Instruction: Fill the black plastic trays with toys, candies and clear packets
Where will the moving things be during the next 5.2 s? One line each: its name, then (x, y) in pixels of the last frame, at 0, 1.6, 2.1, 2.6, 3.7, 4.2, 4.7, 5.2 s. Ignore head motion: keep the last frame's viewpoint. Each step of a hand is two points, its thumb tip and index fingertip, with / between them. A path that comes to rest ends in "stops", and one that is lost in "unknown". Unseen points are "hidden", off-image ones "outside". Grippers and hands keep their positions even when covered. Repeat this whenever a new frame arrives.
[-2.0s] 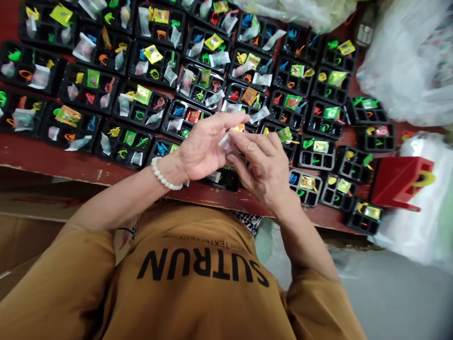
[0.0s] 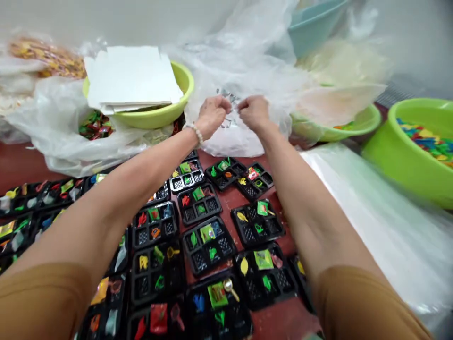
bunch of clear packets: hidden (224, 102) (189, 96) (84, 154) (62, 187) (73, 180) (69, 184) (72, 211)
small clear packet: hidden hidden hidden (122, 157) (118, 167) stops
left hand: (219, 119)/(229, 110) (237, 68)/(236, 88) (194, 79)/(204, 83) (93, 141)/(91, 137) (73, 180)/(71, 175) (81, 174)/(82, 170) (78, 179)/(77, 175) (77, 208)/(85, 195)

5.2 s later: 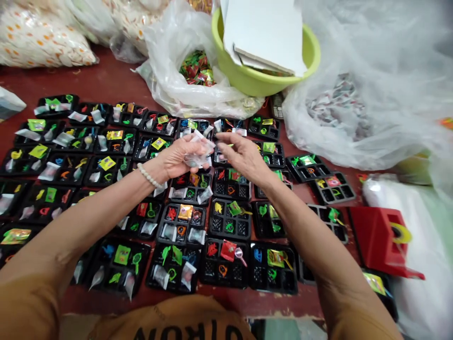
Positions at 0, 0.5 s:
bunch of clear packets: (199, 151) (202, 161)
right hand: (221, 143)/(216, 142) (255, 149)/(251, 149)

